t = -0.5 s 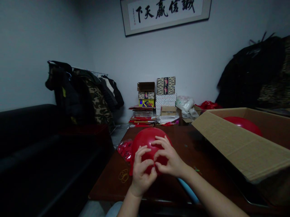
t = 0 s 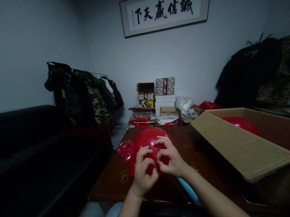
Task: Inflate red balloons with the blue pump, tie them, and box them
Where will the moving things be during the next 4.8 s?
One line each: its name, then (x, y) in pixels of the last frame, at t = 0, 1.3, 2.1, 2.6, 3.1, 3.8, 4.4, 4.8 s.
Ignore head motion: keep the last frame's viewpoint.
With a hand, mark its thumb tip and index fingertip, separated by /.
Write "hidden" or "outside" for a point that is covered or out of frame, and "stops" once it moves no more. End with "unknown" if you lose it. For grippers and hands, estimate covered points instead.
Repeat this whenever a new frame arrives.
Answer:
large inflated red balloon: (153, 151) (154, 157) (170, 141) (186, 141) (195, 130) (239, 114) (280, 112) (277, 115)
left hand: (154, 166)/(155, 165) (153, 161)/(154, 161) (170, 157)/(171, 157) (192, 156)/(197, 158) (217, 163)/(222, 165) (278, 154)/(284, 154) outside outside
right hand: (161, 163)/(158, 161) (161, 161)/(158, 153) (193, 148)/(192, 125) (205, 166)/(203, 132) (222, 156)/(215, 144) outside/(283, 140) outside outside

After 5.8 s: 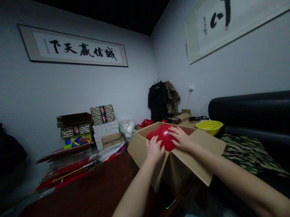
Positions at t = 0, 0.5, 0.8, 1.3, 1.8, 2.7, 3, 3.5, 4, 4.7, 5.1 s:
left hand: (163, 146)/(163, 142) (159, 151)/(159, 146) (152, 162)/(152, 153) (123, 203)/(126, 186) outside outside outside outside outside outside outside
right hand: (173, 141)/(168, 134) (166, 149)/(160, 140) (154, 164)/(148, 153) (125, 212)/(117, 194) outside outside outside outside outside outside outside

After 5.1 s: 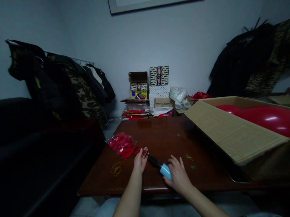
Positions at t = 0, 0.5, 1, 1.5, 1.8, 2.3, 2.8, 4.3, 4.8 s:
smaller red balloon: (141, 151) (140, 153) (142, 153) (143, 153) (144, 153) (153, 149) (145, 140) (150, 144) (148, 143)
blue hand pump: (166, 172) (162, 170) (163, 171) (162, 171) (163, 171) (167, 176) (169, 180) (164, 173) (170, 182)
left hand: (142, 149)/(143, 149) (145, 150)/(146, 150) (146, 152)/(148, 151) (146, 152)/(149, 152) (149, 151)/(151, 153) (156, 149)/(158, 151) (150, 144)/(151, 146) (153, 149)/(153, 150) (151, 150)/(151, 151)
right hand: (165, 178)/(167, 169) (161, 175)/(164, 167) (162, 176)/(164, 169) (161, 177)/(164, 169) (161, 175)/(164, 168) (164, 173)/(167, 169) (171, 188)/(174, 179) (160, 170)/(165, 165) (172, 188)/(176, 183)

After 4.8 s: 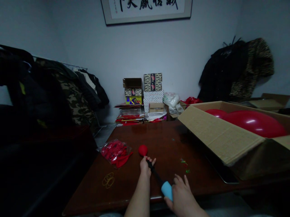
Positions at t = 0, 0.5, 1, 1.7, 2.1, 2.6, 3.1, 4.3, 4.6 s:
blue hand pump: (166, 189) (161, 186) (158, 181) (168, 200) (159, 183) (159, 185) (169, 203) (160, 186) (168, 198)
right hand: (167, 196)/(172, 190) (159, 188)/(164, 181) (154, 179)/(159, 174) (170, 210)/(174, 201) (156, 182)/(161, 178) (157, 186)/(162, 182) unknown

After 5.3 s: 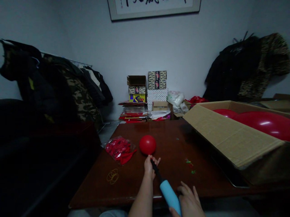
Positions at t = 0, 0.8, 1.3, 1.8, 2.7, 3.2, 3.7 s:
blue hand pump: (167, 190) (170, 197) (175, 205) (167, 191) (169, 196) (173, 204) (166, 189)
right hand: (174, 207)/(176, 201) (180, 213)/(179, 208) unknown

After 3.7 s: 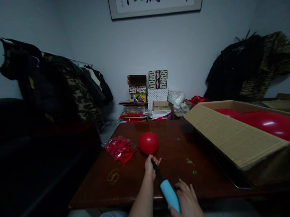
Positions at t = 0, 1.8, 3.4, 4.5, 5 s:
blue hand pump: (167, 190) (168, 191) (174, 200) (164, 184) (179, 210)
right hand: (173, 207)/(174, 195) (175, 209)/(175, 197) (184, 214)/(182, 209) (167, 192)/(170, 186) unknown

